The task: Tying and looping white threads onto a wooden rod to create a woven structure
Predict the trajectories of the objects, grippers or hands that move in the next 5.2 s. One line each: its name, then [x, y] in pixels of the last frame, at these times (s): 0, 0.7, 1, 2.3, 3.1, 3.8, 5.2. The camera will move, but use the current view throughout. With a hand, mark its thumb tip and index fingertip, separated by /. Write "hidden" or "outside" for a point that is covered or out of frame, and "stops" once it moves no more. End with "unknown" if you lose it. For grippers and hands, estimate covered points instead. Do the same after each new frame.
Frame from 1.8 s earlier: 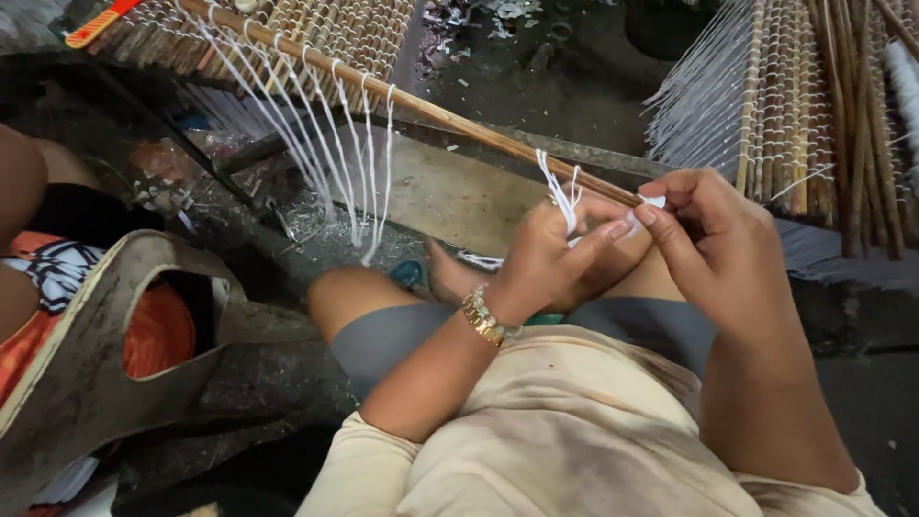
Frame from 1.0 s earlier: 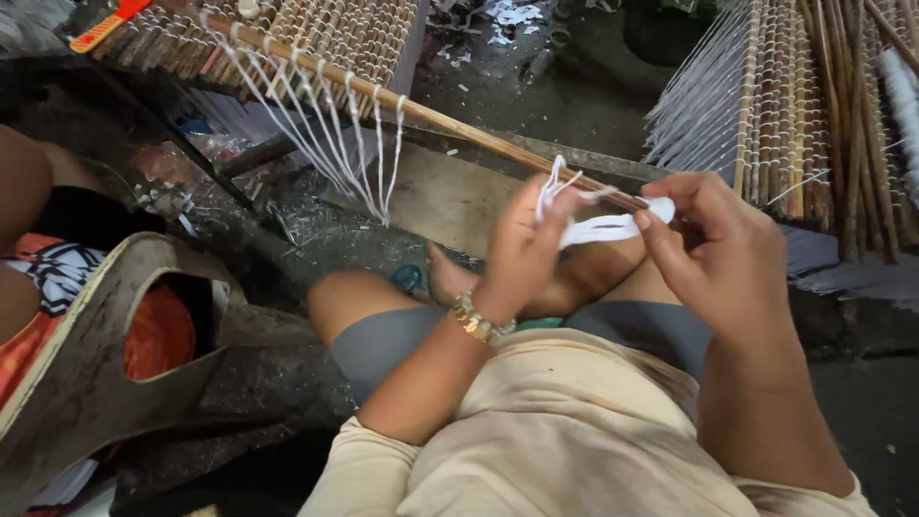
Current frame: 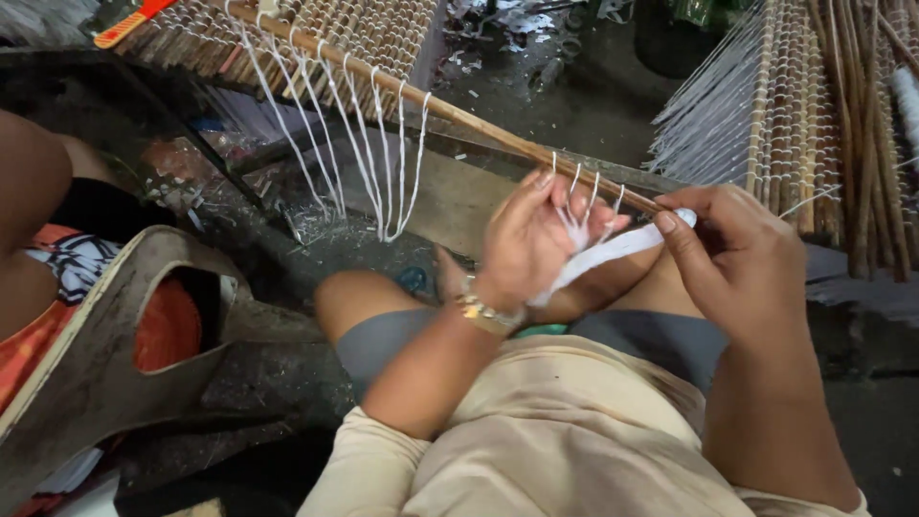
wooden rod with hanging thread loops: [452, 113] [511, 110] hidden [451, 111] [451, 97] [420, 99] [421, 105]
thin bundle of white threads: [610, 250] [638, 240] hidden [644, 242] [643, 251] [620, 246] [640, 246]
left hand: [549, 180]/[557, 207] [463, 153]/[482, 183] [441, 241]/[464, 245] [638, 236]/[643, 229] [614, 212]/[630, 208] [567, 200]/[574, 201] [525, 168]/[536, 198]
right hand: [668, 214]/[661, 209] [719, 187]/[719, 183] unknown

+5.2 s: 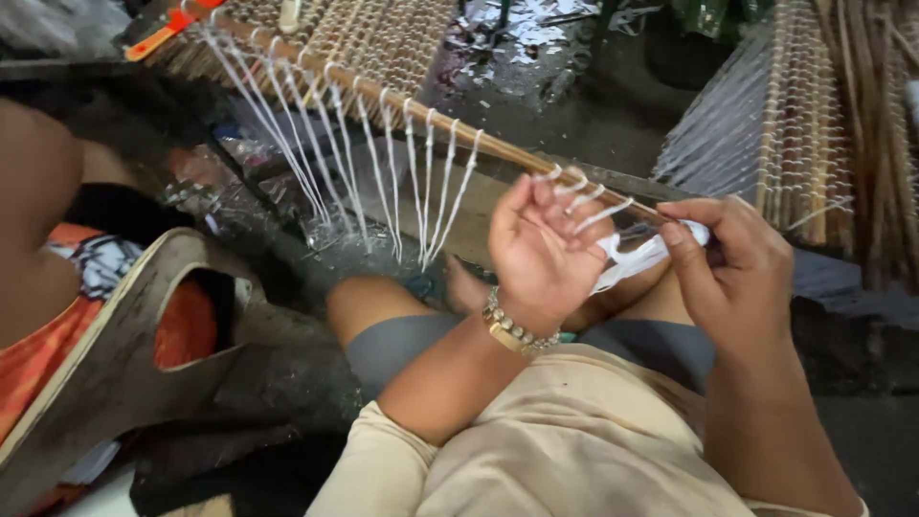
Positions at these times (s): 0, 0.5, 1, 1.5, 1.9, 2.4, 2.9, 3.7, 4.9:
wooden rod with hanging thread loops: [431, 116] [514, 84] [507, 85] [448, 119] [427, 122] [437, 110] [441, 111] [420, 105] [381, 101]
thin bundle of white threads: [643, 256] [647, 244] [692, 247] [655, 258] [638, 251] [633, 244] [638, 243] [640, 252] [656, 319]
left hand: [531, 178]/[541, 207] [480, 215]/[495, 251] [577, 226]/[599, 183] [613, 249]/[625, 229] [612, 228]/[623, 233] [595, 213]/[603, 214] [618, 222]/[626, 224] [607, 219]/[619, 191] [630, 231]/[632, 237]
right hand: [673, 222]/[666, 211] [753, 180]/[747, 173] [753, 190]/[754, 183] [710, 216]/[690, 200] [684, 232]/[672, 210] [685, 226]/[675, 209] [665, 230]/[670, 204] [670, 228]/[654, 207] [675, 244]/[666, 222]

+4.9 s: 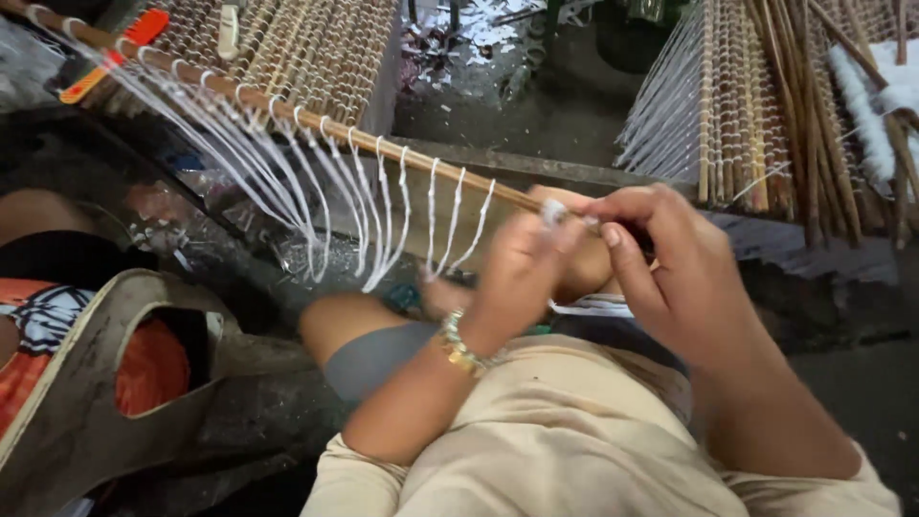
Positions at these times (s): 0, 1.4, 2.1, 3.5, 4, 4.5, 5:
wooden rod with hanging thread loops: [309, 121] [334, 111] [342, 124] hidden [492, 50] [381, 64] hidden
left hand: [573, 222]/[579, 226] [571, 227]/[572, 223] [557, 218]/[565, 240] [482, 272]/[496, 280] [482, 276]/[492, 282] [473, 274]/[483, 281] [456, 273]/[466, 280]
right hand: [616, 229]/[607, 209] [618, 217]/[627, 214] [647, 219]/[621, 211] unknown

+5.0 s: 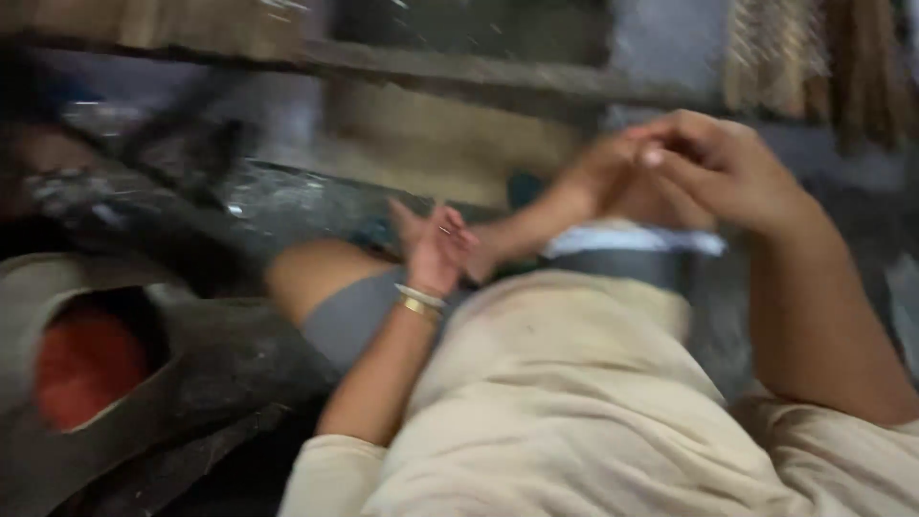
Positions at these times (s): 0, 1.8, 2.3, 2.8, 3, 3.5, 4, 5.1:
orange-brown wooden rod: hidden hidden [670, 124] [483, 92] [483, 140] [493, 297] [499, 299] [524, 141]
thin bundle of white threads: [632, 240] [541, 148] [341, 32] [538, 119] [508, 172] [451, 312] [460, 318] [519, 170]
thick bundle of white threads: hidden hidden hidden [622, 172] [578, 203] [554, 293] [578, 283] [591, 185]
left hand: [441, 209]/[453, 216] [569, 128]/[549, 129] [331, 63]/[336, 29] [550, 153]/[476, 48] [440, 105]/[457, 81] [634, 313]/[614, 282] [681, 217]/[676, 212] [374, 115]/[392, 105]

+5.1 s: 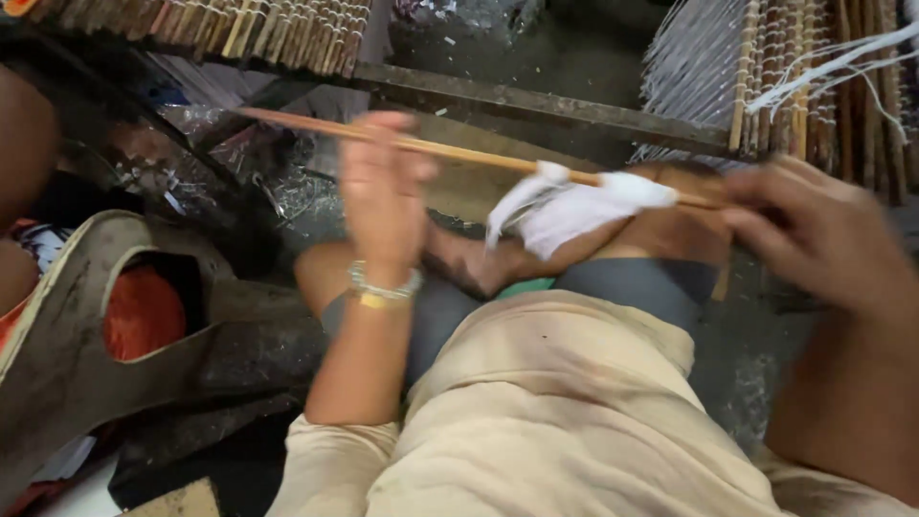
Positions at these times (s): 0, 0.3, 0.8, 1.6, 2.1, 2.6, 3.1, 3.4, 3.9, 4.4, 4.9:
orange-brown wooden rod: [517, 165] [548, 154] [474, 115] [473, 119] [478, 110] [483, 129] [517, 128] [501, 105] [548, 117] [598, 97] outside
thick bundle of white threads: [582, 213] [613, 213] [596, 192] [600, 211] [589, 220] [596, 214] [600, 212] [598, 210] [649, 207] [675, 196] [735, 160]
left hand: [390, 131]/[407, 125] [375, 135]/[391, 129] [573, 177]/[581, 168] [591, 200]/[591, 179] [568, 174]/[559, 156] [571, 190]/[573, 147] [503, 152]/[505, 149] [502, 132]/[515, 159] [364, 105]/[380, 107] [386, 99]/[402, 106] [381, 139]/[408, 167]
right hand: [730, 220]/[722, 190] [652, 176]/[655, 158] [633, 158]/[617, 148] [651, 146]/[618, 157] [619, 159]/[629, 162] [605, 164]/[637, 171] [654, 162]/[646, 154] [625, 152]/[622, 136] [692, 156]/[692, 150] [740, 136]/[739, 128] [431, 194]/[438, 190]

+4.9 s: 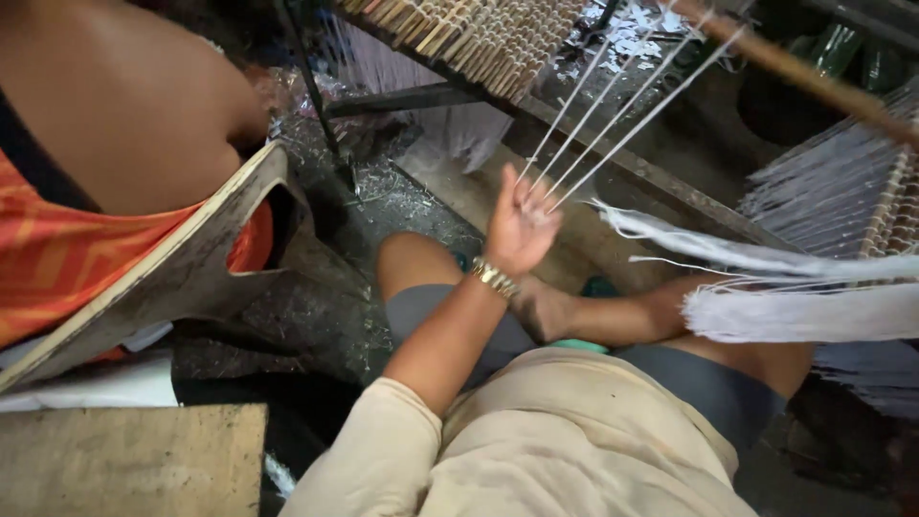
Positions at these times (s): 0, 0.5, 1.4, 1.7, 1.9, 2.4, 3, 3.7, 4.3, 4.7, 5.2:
orange-brown wooden rod: [797, 72] [711, 208] [671, 199] [662, 193] [646, 189] [651, 186] [658, 205] [654, 200] [663, 202] [657, 198] [665, 199]
thick bundle of white threads: [811, 309] [762, 291] [718, 302] [711, 309] [740, 298] [711, 303] [699, 308] [714, 312] [710, 313] [724, 309] [716, 307]
left hand: [507, 169]/[520, 201] [721, 273]/[737, 250] [693, 253]/[700, 252] [667, 228]/[676, 235] [713, 302]/[691, 272] [704, 287]/[705, 265] [661, 243]/[667, 236] [645, 235]/[651, 226] [647, 251]/[649, 241] [642, 246]/[646, 224] [642, 249]/[629, 249]
right hand: [505, 230]/[512, 229] [860, 253]/[825, 246] [767, 271]/[774, 265] [764, 271]/[771, 268] [777, 264]/[763, 265] [763, 262]/[758, 260] [735, 269]/[790, 294] [766, 269]/[788, 268] [770, 270]/[798, 278] [771, 268]/[793, 270] [772, 264]/[793, 262]

